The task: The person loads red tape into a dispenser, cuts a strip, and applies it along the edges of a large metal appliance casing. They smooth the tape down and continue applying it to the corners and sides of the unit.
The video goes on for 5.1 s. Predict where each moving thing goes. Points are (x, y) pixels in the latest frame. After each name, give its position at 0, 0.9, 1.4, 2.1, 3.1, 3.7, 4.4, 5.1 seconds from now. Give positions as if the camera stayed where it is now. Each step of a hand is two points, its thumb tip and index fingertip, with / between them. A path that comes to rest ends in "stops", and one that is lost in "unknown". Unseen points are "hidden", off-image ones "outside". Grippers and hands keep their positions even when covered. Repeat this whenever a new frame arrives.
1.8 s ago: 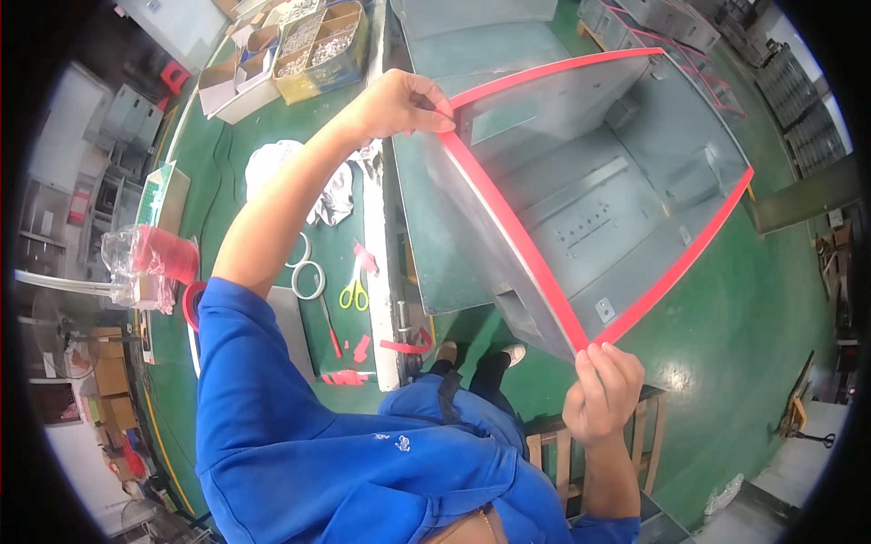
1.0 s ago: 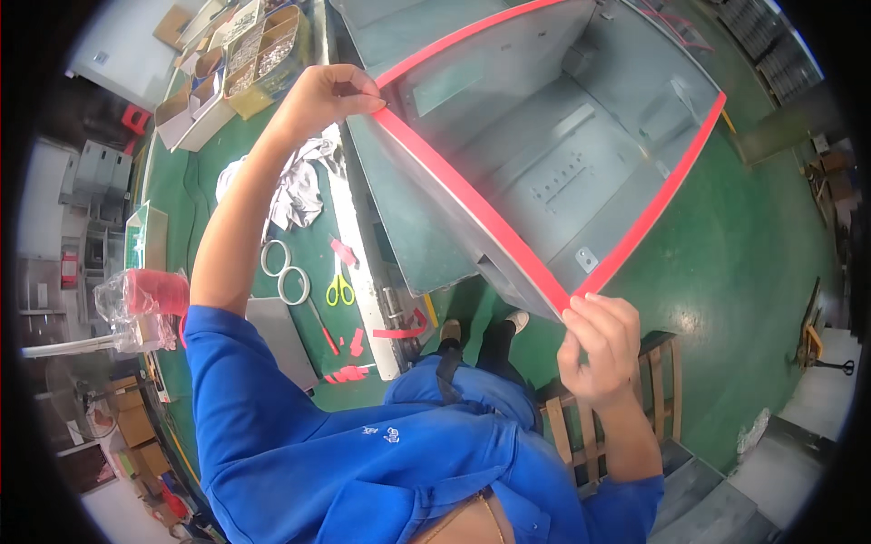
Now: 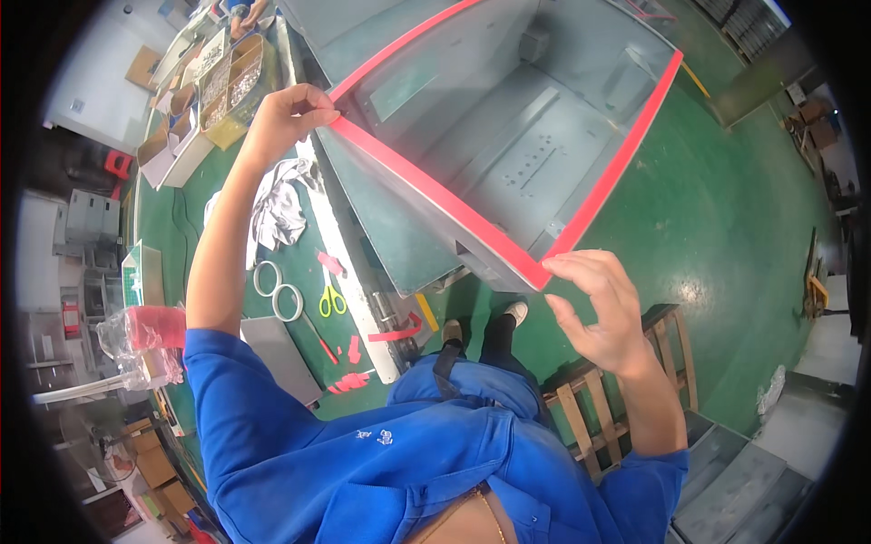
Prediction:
long red tape strip: (444, 199) (438, 186) (431, 178) (432, 180) (433, 180) (428, 196) (430, 195) (423, 185)
right hand: (555, 294)/(556, 266) (565, 296)/(543, 281) (570, 296)/(546, 284) (572, 298)/(548, 284) (568, 299)/(550, 288) (551, 293)/(542, 294) stops

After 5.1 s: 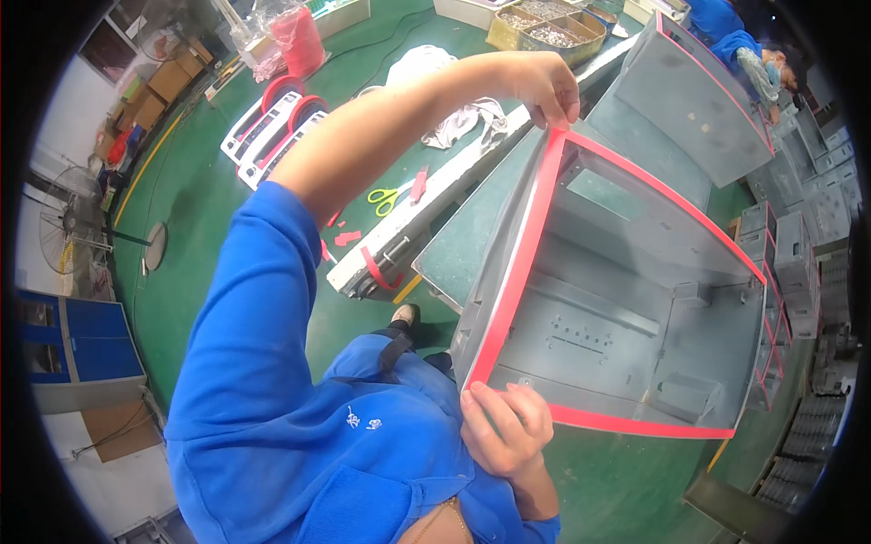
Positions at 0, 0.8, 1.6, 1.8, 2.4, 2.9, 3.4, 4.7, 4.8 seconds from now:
large gray metal casing: (612, 292) (612, 292) (612, 292) (612, 292) (612, 292) (612, 292) (609, 292) (608, 316) (604, 320)
left hand: (558, 130)/(563, 125) (556, 140)/(561, 129) (554, 137)/(560, 127) (553, 143)/(566, 128) (554, 95)/(554, 95) (561, 125)/(561, 127) (570, 147)/(571, 131) (541, 262)/(518, 203) (524, 304)/(504, 234)

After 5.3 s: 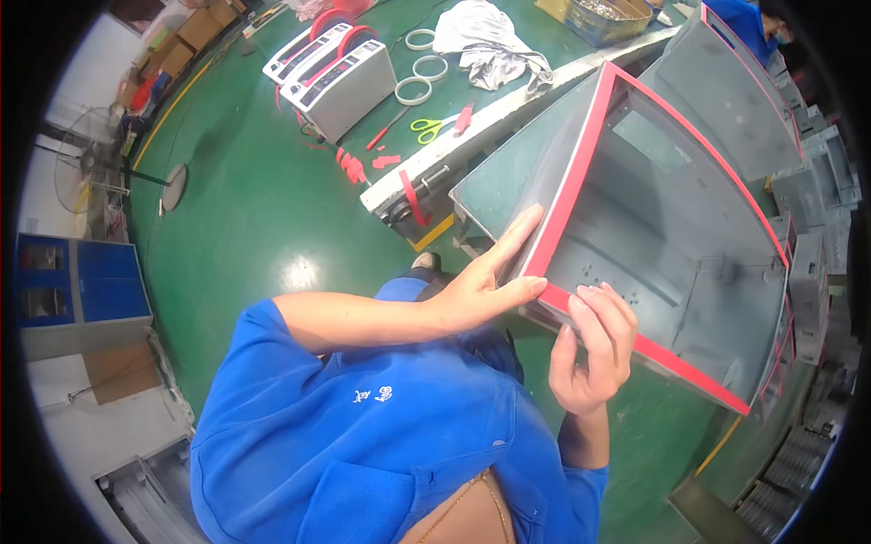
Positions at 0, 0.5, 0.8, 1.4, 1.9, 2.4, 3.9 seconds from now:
large gray metal casing: (651, 245) (645, 239) (645, 239) (586, 216) (539, 191) (472, 174) (472, 174)
long red tape strip: (573, 177) (577, 156) stops
left hand: (537, 288)/(534, 210) (543, 292)/(540, 220) (540, 298)/(542, 224) (545, 321)/(566, 297) (367, 200)/(374, 196) (369, 186)/(375, 168) (364, 171)/(369, 171)
right hand: (567, 324)/(575, 300) (608, 298)/(604, 265) (591, 217)/(569, 169) (621, 175)/(593, 116) (526, 324)/(564, 283) (377, 276)/(370, 250) (356, 273)/(356, 262)

